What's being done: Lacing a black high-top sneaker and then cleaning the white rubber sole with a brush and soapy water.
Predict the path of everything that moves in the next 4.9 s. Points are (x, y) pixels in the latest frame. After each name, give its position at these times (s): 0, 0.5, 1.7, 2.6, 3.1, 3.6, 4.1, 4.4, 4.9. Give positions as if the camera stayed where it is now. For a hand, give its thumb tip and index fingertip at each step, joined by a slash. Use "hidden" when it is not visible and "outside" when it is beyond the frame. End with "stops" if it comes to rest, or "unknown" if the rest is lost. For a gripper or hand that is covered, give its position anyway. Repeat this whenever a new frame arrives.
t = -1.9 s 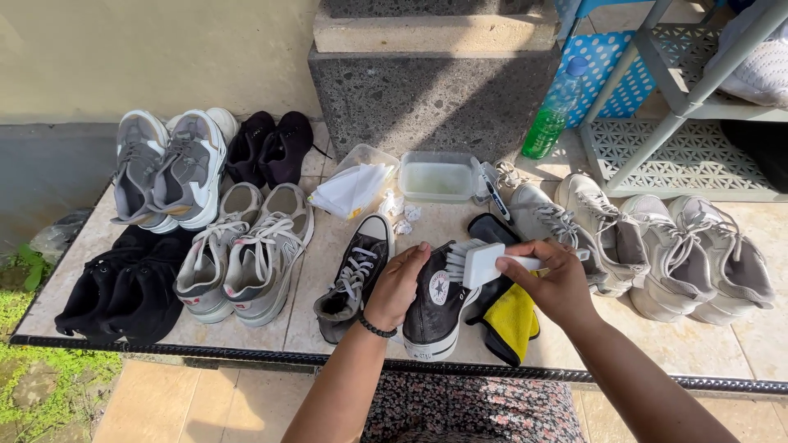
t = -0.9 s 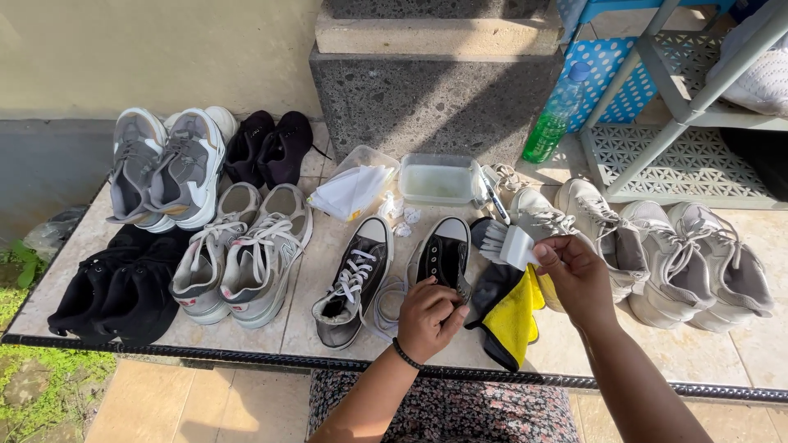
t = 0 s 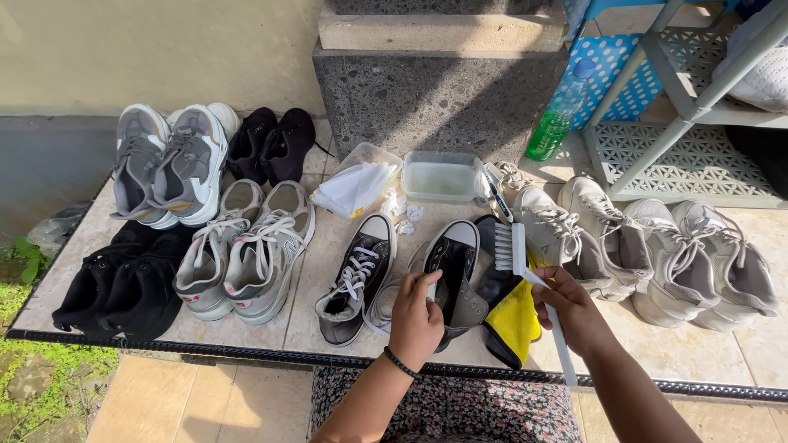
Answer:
unlaced black high-top sneaker: (452, 281) (450, 285) (445, 291) (448, 280) (451, 278) (453, 285) (449, 286) (455, 295) (458, 304)
white scrub brush: (522, 268) (500, 251) (419, 187) stops
yellow and dark gray cloth: (508, 308) (508, 308) (508, 308) (508, 308) (507, 287) (531, 268) (493, 293) (507, 278) (489, 283)
left hand: (428, 303)/(439, 272) (448, 305)/(442, 287) (482, 339)/(462, 317) (468, 322)/(457, 309) (486, 350)/(461, 328) (453, 299)/(459, 288) (435, 289)/(454, 297) (446, 300)/(455, 275) (497, 336)/(488, 335)
right hand: (537, 289)/(532, 280) (502, 263)/(500, 254) (417, 197)/(426, 189) (432, 200)/(437, 189) (502, 307)/(527, 297) (555, 286)/(557, 285) (461, 314)/(454, 288) (543, 269)/(527, 254) (462, 279)/(479, 262)

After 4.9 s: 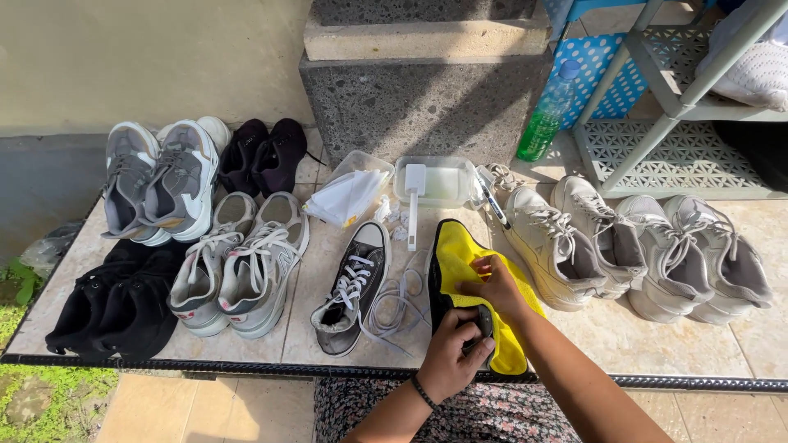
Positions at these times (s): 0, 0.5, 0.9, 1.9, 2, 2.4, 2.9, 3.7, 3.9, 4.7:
unlaced black high-top sneaker: (453, 310) (483, 309) (487, 291) (473, 291) (470, 275) (472, 284) (469, 294) (459, 300) (471, 298) (474, 305)
yellow and dark gray cloth: (483, 289) (496, 275) (518, 306) (529, 276) (513, 282) (502, 320) (510, 323) (518, 335) (511, 317) (504, 324)
left hand: (492, 342)/(483, 341) (433, 294)/(419, 278) (490, 297)/(467, 242) (443, 279)/(440, 238) (467, 294)/(448, 241) (464, 301)/(450, 249) (456, 299)/(445, 252) (438, 305)/(449, 254) (455, 312)/(455, 258) (474, 329)/(459, 265)
right hand: (457, 285)/(473, 267) (492, 279)/(484, 259) (496, 266)/(495, 242) (533, 279)/(523, 245) (512, 267)/(499, 239) (518, 264)/(492, 251) (544, 262)/(502, 268) (541, 276)/(537, 267) (498, 295)/(496, 290) (494, 279)/(501, 258)

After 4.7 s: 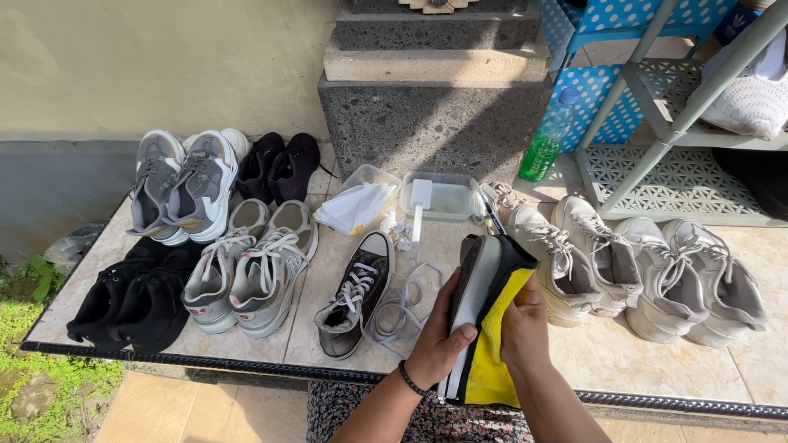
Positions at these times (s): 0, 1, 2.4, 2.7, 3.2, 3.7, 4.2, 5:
unlaced black high-top sneaker: (472, 308) (479, 305) (490, 297) (491, 298) (490, 297) (487, 301) (475, 304) (469, 318)
yellow and dark gray cloth: (497, 322) (506, 323) (524, 300) (522, 301) (515, 313) (509, 336) (498, 352) (500, 382)
left hand: (470, 328)/(459, 271) (487, 327)/(465, 270) (510, 334)/(485, 276) (508, 330)/(483, 272) (504, 328)/(476, 269) (484, 321)/(473, 265) (463, 305)/(465, 257) (455, 305)/(461, 262)
right hand: (492, 285)/(499, 265) (512, 296)/(511, 282) (545, 271)/(524, 255) (542, 274)/(522, 255) (522, 301)/(516, 279) (524, 275)/(515, 289) (493, 288)/(492, 268) (482, 303)/(475, 301)

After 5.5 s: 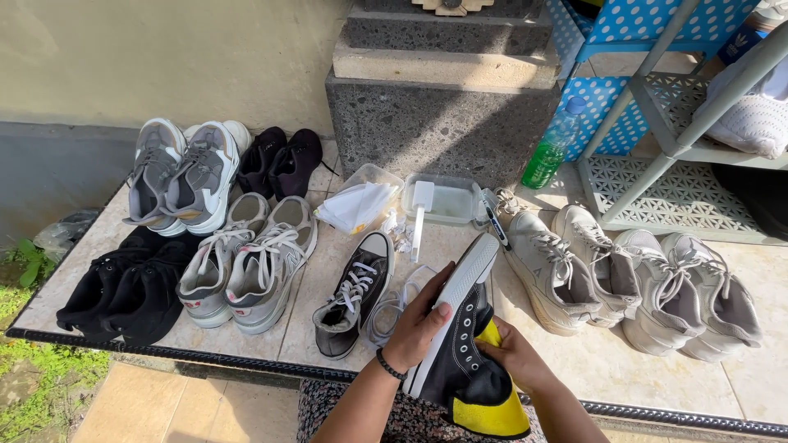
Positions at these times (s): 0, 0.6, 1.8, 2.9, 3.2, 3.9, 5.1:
unlaced black high-top sneaker: (458, 325) (452, 320) (470, 286) (461, 292) (458, 299) (443, 278) (458, 270)
yellow and dark gray cloth: (492, 391) (497, 369) (477, 342) (475, 352) (503, 353) (505, 329) (502, 307)
left hand: (444, 305)/(453, 266) (418, 307)/(432, 261) (462, 312)/(444, 253) (460, 303)/(440, 252) (460, 302)/(436, 251) (432, 280)/(394, 236) (474, 312)/(435, 257)
right hand: (470, 343)/(463, 326) (473, 360)/(469, 338) (483, 306)/(473, 305) (470, 318)/(462, 325) (515, 293)/(508, 281) (520, 317)/(503, 295) (515, 301)/(490, 299)

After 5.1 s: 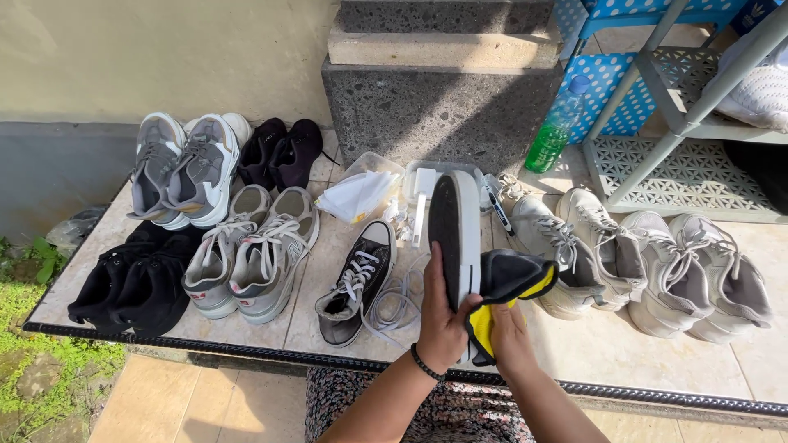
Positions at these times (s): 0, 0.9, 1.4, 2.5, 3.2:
unlaced black high-top sneaker: (458, 258) (478, 286) (491, 290) (443, 259) (437, 259)
yellow and dark gray cloth: (505, 295) (552, 308) (503, 328) (516, 300) (514, 295)
left hand: (474, 300)/(435, 246) (466, 303)/(456, 253) (476, 313)/(474, 262) (426, 292)/(388, 258) (437, 288)/(395, 257)
right hand: (517, 289)/(493, 288) (544, 274)/(523, 260) (498, 281)/(495, 291) (506, 297)/(498, 272) (492, 289)/(491, 273)

